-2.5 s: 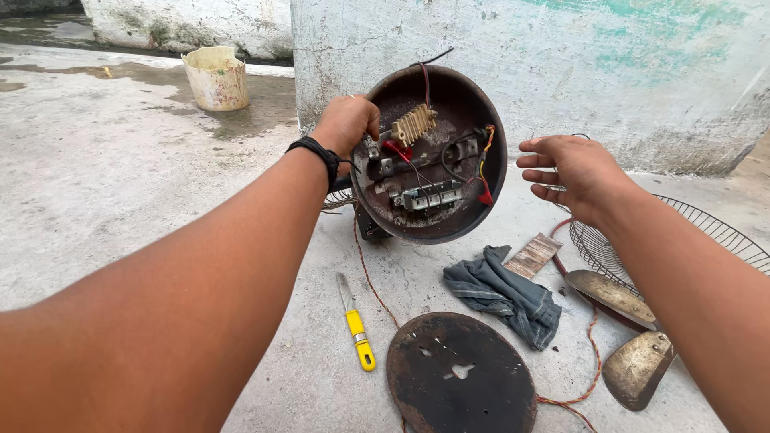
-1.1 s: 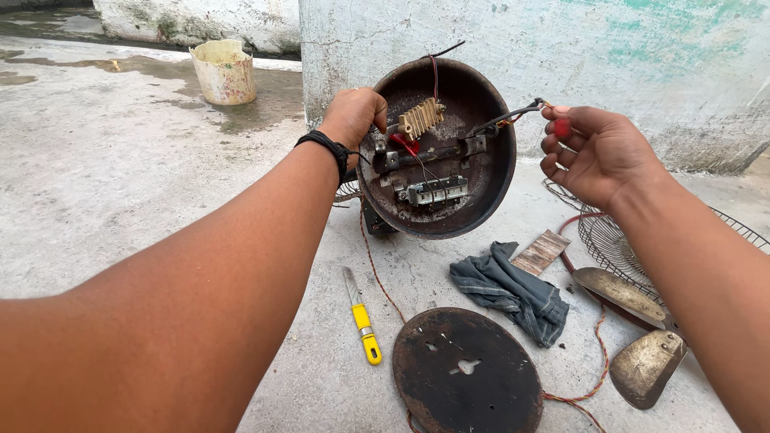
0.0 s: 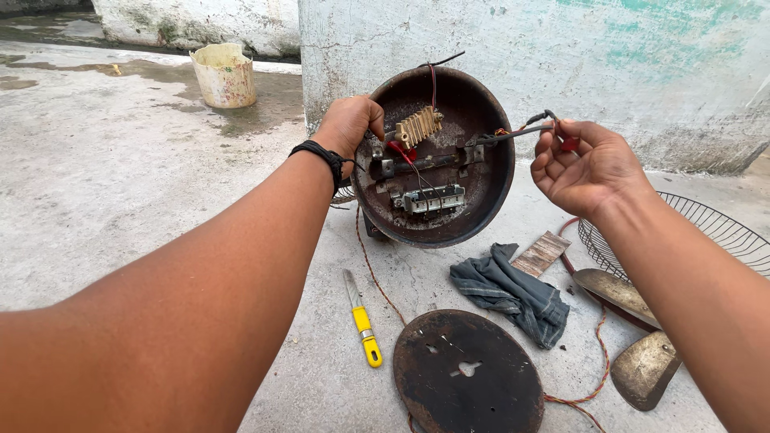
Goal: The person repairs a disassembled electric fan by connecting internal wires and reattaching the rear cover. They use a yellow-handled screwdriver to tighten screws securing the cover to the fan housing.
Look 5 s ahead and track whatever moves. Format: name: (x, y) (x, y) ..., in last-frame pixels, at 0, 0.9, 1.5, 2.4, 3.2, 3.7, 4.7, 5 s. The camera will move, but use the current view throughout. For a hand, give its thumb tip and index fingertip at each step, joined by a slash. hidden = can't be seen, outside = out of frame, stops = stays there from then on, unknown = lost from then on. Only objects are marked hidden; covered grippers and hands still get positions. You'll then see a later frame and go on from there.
electric fan body with round metal base: (434, 158) (442, 168) (442, 166) (450, 186) (451, 184) (452, 182) (477, 192) (481, 202)
left hand: (381, 127)/(375, 125) (394, 135)/(395, 126) (395, 133)/(412, 114) (405, 139)/(427, 104) (406, 141)/(428, 111) (407, 140)/(431, 113) (442, 145)/(466, 120) (457, 152)/(489, 126)
right hand: (562, 123)/(556, 126) (476, 194)/(480, 186) (529, 167)/(523, 161) (510, 113)/(499, 106) (497, 120)/(485, 109) (484, 164)/(481, 159) (552, 226)/(541, 228) (559, 252)/(547, 251)

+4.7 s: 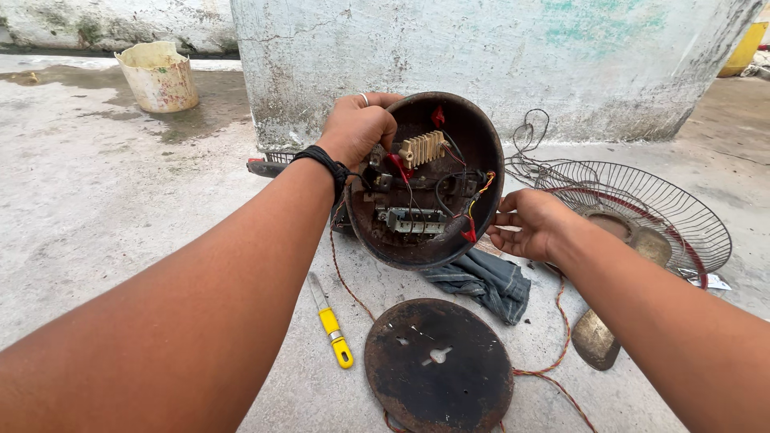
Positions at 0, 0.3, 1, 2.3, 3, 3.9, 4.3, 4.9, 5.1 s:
electric fan body with round metal base: (425, 180) (430, 190) (443, 191) (434, 179) (414, 164) (402, 142) (404, 148) (398, 117) (384, 109)
round rusty black cover plate: (438, 360) (438, 360) (438, 360) (438, 360) (438, 360) (436, 355) (490, 252) (441, 40) (414, 22)
left hand: (385, 135)/(408, 108) (401, 141)/(430, 113) (421, 144)/(448, 121) (403, 129)/(430, 105) (365, 116)/(385, 86) (338, 119)/(344, 79) (341, 118)/(350, 79) (308, 32)/(299, 25) (283, 5)/(277, 6)
right hand: (501, 206)/(491, 209) (511, 230)/(500, 230) (535, 282)/(529, 274) (526, 264)/(527, 267) (476, 338)/(505, 342) (488, 342)/(514, 356) (541, 207)/(550, 219) (513, 73)/(528, 100) (484, 59)/(503, 78)

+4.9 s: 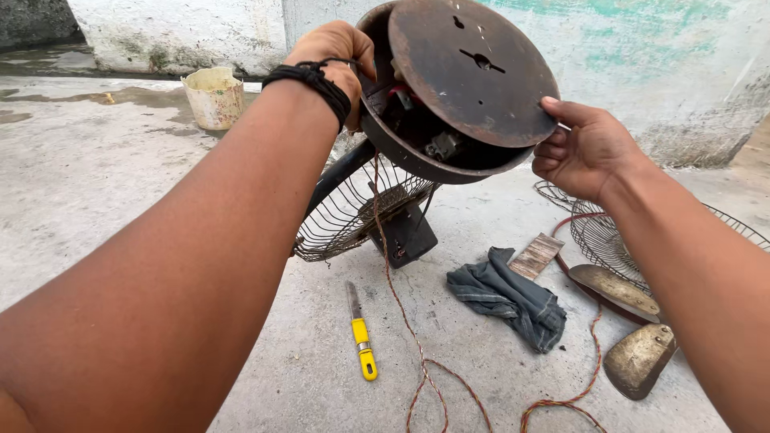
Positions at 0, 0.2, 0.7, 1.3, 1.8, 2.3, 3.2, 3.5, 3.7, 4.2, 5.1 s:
electric fan body with round metal base: (433, 135) (420, 127) (408, 120) (422, 85) (410, 112) (412, 117) (411, 137) (412, 138) (425, 148) (446, 163) (435, 181)
round rusty black cover plate: (476, 66) (451, 49) (433, 45) (524, 22) (428, 34) (423, 47) (434, 61) (438, 65) (455, 69) (475, 79) (471, 102)
left hand: (354, 56)/(346, 50) (334, 33)/(328, 33) outside/(329, 17) (340, 11)/(344, 17) (344, 49)/(337, 47) (339, 57)/(335, 55) (337, 60)/(338, 59) (346, 34)/(349, 31) (363, 20)/(369, 18) (387, 29)/(389, 29) (387, 37)/(394, 36)
right hand: (548, 95)/(562, 122) (519, 83)/(538, 100) (488, 84)/(508, 84) (610, 36)/(621, 52) (466, 64)/(478, 71) (496, 79)/(505, 121) (461, 104)/(503, 55) (450, 113)/(507, 79) (450, 114)/(517, 94) (457, 118)/(523, 99) (483, 117)/(557, 125)

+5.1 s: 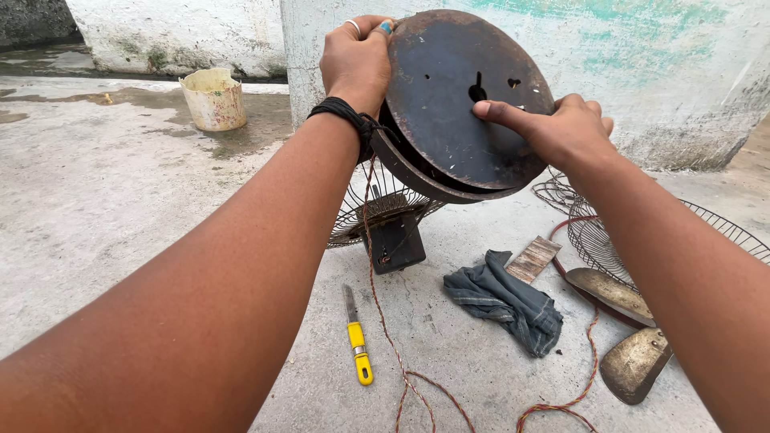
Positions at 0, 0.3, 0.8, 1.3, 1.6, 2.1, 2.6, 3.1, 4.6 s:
electric fan body with round metal base: (433, 180) (396, 198) (393, 219) (403, 219) (394, 217) (390, 223) (387, 226) stops
round rusty black cover plate: (472, 99) (450, 137) (462, 164) (469, 165) (468, 177) (469, 184) (465, 188) (467, 180) (459, 182)
left hand: (384, 30)/(392, 29) (385, 56)/(391, 51) (410, 84)/(414, 80) (416, 91)/(424, 101) (423, 93)/(428, 107) (429, 93)/(429, 107) (428, 94)/(429, 106) (429, 93)/(425, 102) (424, 92)/(421, 106)
right hand: (483, 115)/(559, 124) (456, 159)/(529, 171) (472, 180)/(523, 195) (472, 183)/(533, 180) (471, 195)/(535, 160) (476, 199)/(540, 152) (471, 194)/(535, 161) (471, 186)/(538, 160) (460, 191)/(529, 157)

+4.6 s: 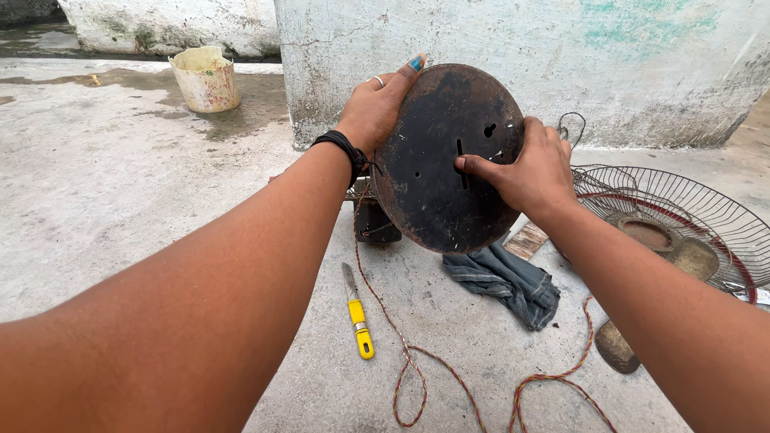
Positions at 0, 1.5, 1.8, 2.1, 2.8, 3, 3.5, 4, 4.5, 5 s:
left hand: (416, 67)/(413, 82) (410, 65)/(410, 80) (406, 66)/(415, 82) (405, 67)/(408, 77) (412, 66)/(409, 80) (412, 67)/(410, 83) (415, 91)/(400, 77) (419, 88)/(406, 78) (411, 69)/(408, 86) (371, 65)/(393, 84)
right hand: (455, 169)/(524, 133) (463, 166)/(532, 154) (460, 165)/(534, 152) (457, 165)/(533, 154) (457, 169)/(546, 153) (457, 169)/(552, 151) (447, 167)/(521, 125) (423, 222)/(455, 90) (420, 219)/(462, 97) (407, 213)/(455, 97)

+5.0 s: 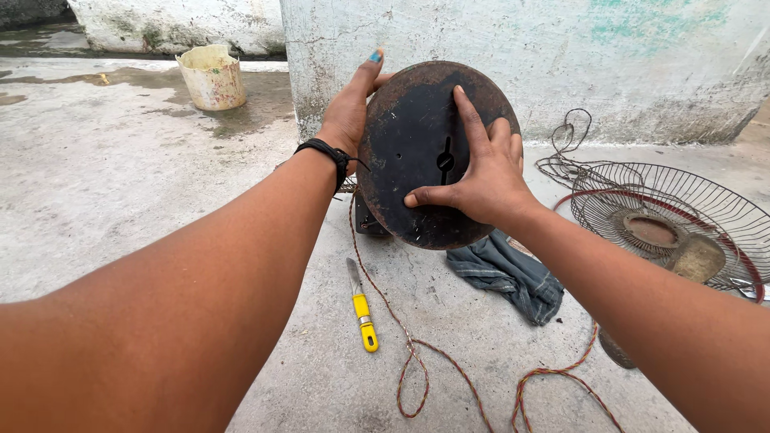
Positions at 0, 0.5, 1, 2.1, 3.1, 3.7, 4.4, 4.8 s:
round rusty black cover plate: (440, 156) (432, 148) (435, 151) (436, 153) (434, 152) (432, 150) stops
left hand: (373, 60)/(395, 80) (382, 61)/(389, 77) (385, 63)/(392, 77) (381, 65)/(393, 74) (379, 64)/(390, 79) (375, 63)/(389, 78) (399, 87)/(394, 74) (399, 82)/(392, 69)
right hand: (409, 209)/(457, 92) (464, 155)/(481, 147) (450, 164)/(477, 143) (431, 180)/(482, 146) (429, 179)/(479, 139) (426, 177)/(477, 135) (427, 176)/(475, 132) (435, 155)/(484, 118)

